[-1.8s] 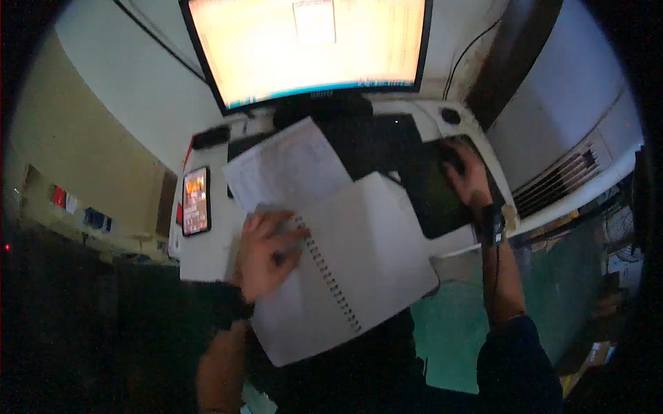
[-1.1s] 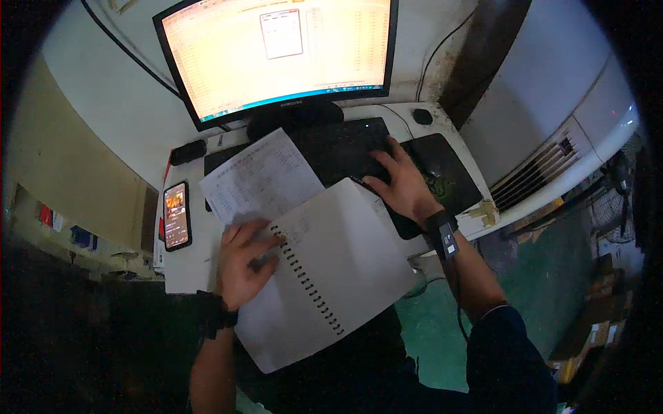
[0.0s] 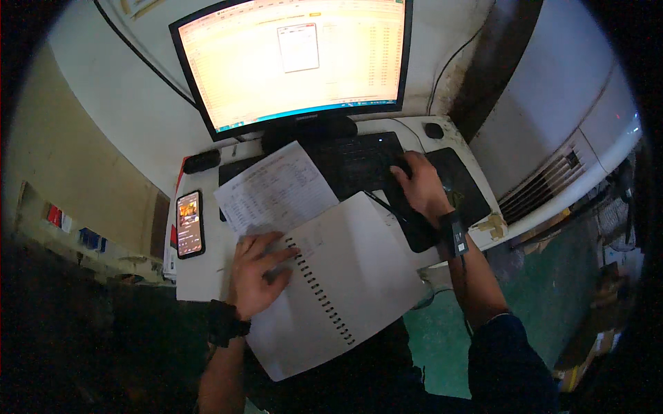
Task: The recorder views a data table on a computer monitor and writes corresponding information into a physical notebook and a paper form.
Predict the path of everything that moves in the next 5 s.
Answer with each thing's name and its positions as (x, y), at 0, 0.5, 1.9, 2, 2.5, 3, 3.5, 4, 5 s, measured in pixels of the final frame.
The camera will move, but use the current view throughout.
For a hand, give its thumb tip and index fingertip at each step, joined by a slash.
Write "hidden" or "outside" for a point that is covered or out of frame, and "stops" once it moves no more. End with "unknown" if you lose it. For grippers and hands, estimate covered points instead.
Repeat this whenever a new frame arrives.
black pen: (384, 206) (384, 206) (384, 206) (384, 206) (384, 206) (402, 201) (349, 238) (340, 234) (339, 230)
right hand: (392, 169)/(400, 156) (398, 175)/(407, 155) (387, 180)/(392, 162) (403, 185)/(409, 171) (412, 231)/(417, 220) (403, 216)/(404, 203) (329, 253)/(329, 245) (330, 248)/(330, 241) (331, 250)/(334, 242)

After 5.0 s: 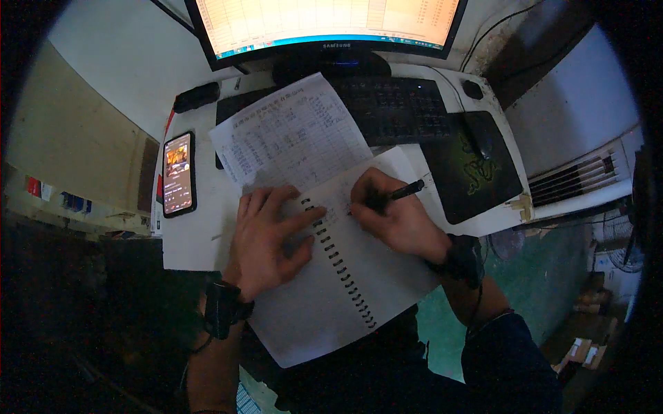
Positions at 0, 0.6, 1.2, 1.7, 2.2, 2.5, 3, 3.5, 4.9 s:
spiral notebook: (345, 265) (345, 265) (345, 265) (345, 265) (345, 265) (345, 265) (335, 286) (306, 306) (274, 299)
printed paper form: (291, 136) (291, 136) (291, 136) (291, 136) (291, 136) (291, 136) (291, 136) (291, 136) (378, 207)
black pen: (390, 196) (390, 196) (393, 195) (392, 195) (412, 199) (482, 262) (462, 291) (409, 291) (440, 208)
left hand: (304, 242)/(318, 211) (303, 244)/(317, 213) (304, 243)/(317, 212) (304, 243)/(317, 212) (303, 243)/(319, 212) (302, 237)/(318, 209) (315, 361)/(310, 359) (322, 362)/(320, 352) (303, 358)/(272, 338)
right hand: (355, 212)/(359, 203) (353, 210)/(357, 202) (358, 210)/(362, 202) (357, 209)/(359, 201) (383, 204)/(386, 208) (460, 263)/(460, 275) (426, 299)/(424, 289) (405, 291)/(413, 284) (418, 195)/(418, 206)

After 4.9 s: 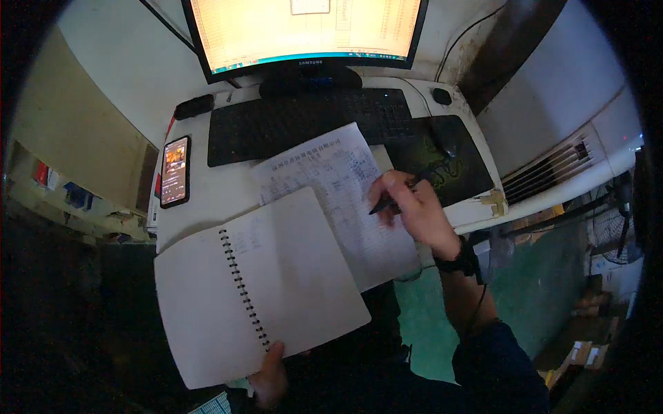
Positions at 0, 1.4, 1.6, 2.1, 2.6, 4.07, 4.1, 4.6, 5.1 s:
spiral notebook: (254, 287) (249, 294) (246, 296) (245, 296) (246, 297) (262, 257) (260, 255) (270, 229) (251, 248)
printed paper form: (342, 197) (325, 177) stops
black pen: (396, 195) (392, 206) (390, 202) (390, 203) (394, 199) (402, 199) (397, 200) (377, 181) (377, 181)
left hand: (279, 346)/(251, 326) (298, 340)/(278, 328) (299, 340)/(279, 328) (299, 340)/(278, 330) (301, 344)/(278, 335) (290, 314)/(270, 296) (286, 311)/(265, 294) (282, 286)/(261, 269) (259, 308)/(258, 294)
right hand: (381, 187)/(383, 199) (364, 215)/(367, 208) (363, 212)/(367, 206) (364, 210)/(368, 205) (371, 205)/(376, 202) (392, 204)/(395, 192) (391, 204)/(395, 189) (439, 141)/(455, 124) (431, 146)/(438, 122)

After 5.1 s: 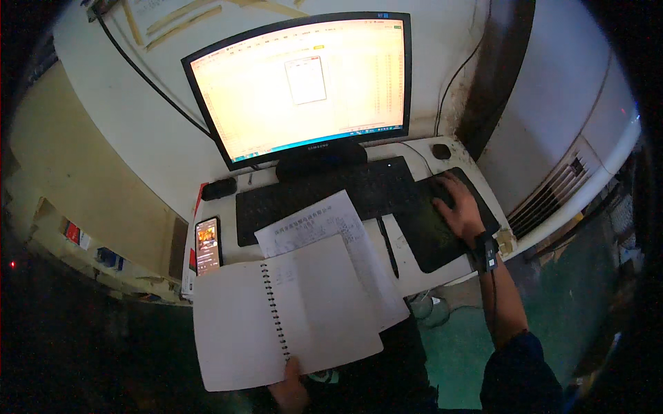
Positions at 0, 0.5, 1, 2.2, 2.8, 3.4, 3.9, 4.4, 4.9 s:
spiral notebook: (282, 313) (274, 321) (277, 321) stops
left hand: (292, 365)/(290, 353) (288, 367)/(282, 358) (296, 363)/(285, 356) (293, 367)/(280, 356) (296, 370)/(285, 358) stops
right hand: (437, 202)/(441, 178) (440, 203)/(440, 181) (443, 192)/(451, 168) (396, 211)/(399, 191) (401, 196)/(412, 178) (404, 200)/(416, 178) (395, 209)/(406, 183) (388, 209)/(395, 184) (398, 206)/(404, 186)

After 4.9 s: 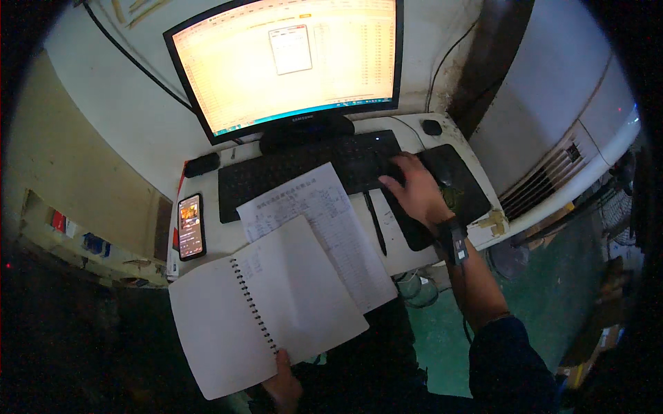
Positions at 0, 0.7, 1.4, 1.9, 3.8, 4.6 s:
spiral notebook: (263, 305) (270, 303) (266, 329) (277, 367) hidden hidden
printed paper form: (330, 226) (330, 226) (330, 226) (330, 226) (330, 226) (314, 243)
black pen: (376, 223) (376, 209) (393, 329) hidden hidden hidden
left hand: (281, 352)/(270, 342) (291, 353)/(277, 342) (282, 380)/(276, 372) (285, 402)/(282, 396) (349, 376)/(353, 369) (323, 332)/(324, 310)
right hand: (387, 180)/(394, 160) (376, 224)/(391, 217) (386, 338)/(384, 325) (329, 360)/(328, 350) (387, 342)/(386, 336) (387, 317)/(387, 314)

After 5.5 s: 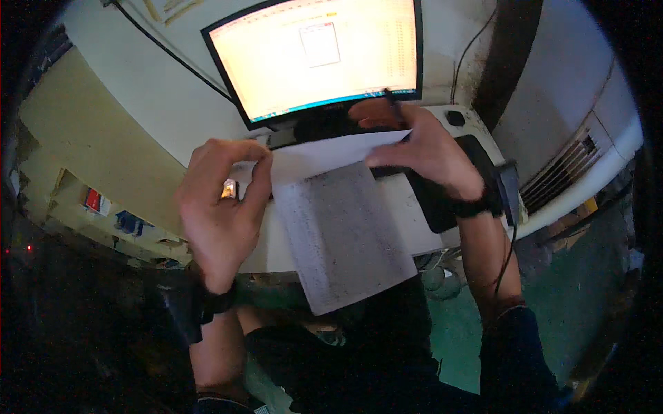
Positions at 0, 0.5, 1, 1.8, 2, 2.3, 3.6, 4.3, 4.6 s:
printed paper form: (334, 152) (284, 89) hidden hidden hidden hidden hidden hidden hidden
stack of printed forms: (344, 236) (341, 231) (366, 195) (351, 207) (365, 231) (362, 242) (355, 251) stops
black pen: (394, 107) outside (378, 66) (406, 172) (407, 195) (405, 201) (355, 185) (343, 203) (343, 204)
left hand: (259, 173)/(253, 157) (286, 202)/(284, 195) (277, 157)/(264, 136) (291, 210)/(297, 203) (310, 232)/(308, 229) (320, 238)/(317, 216) (312, 238)/(308, 229) (310, 236)/(303, 228) (311, 236)/(303, 227)
right hand: (369, 143)/(368, 116) (307, 22)/(318, 20) (408, 164)/(391, 162) (387, 185)/(388, 184) (392, 206)/(399, 209) (399, 210)/(414, 208) (330, 197)/(329, 196) (322, 214)/(323, 209) (323, 216)/(323, 210)

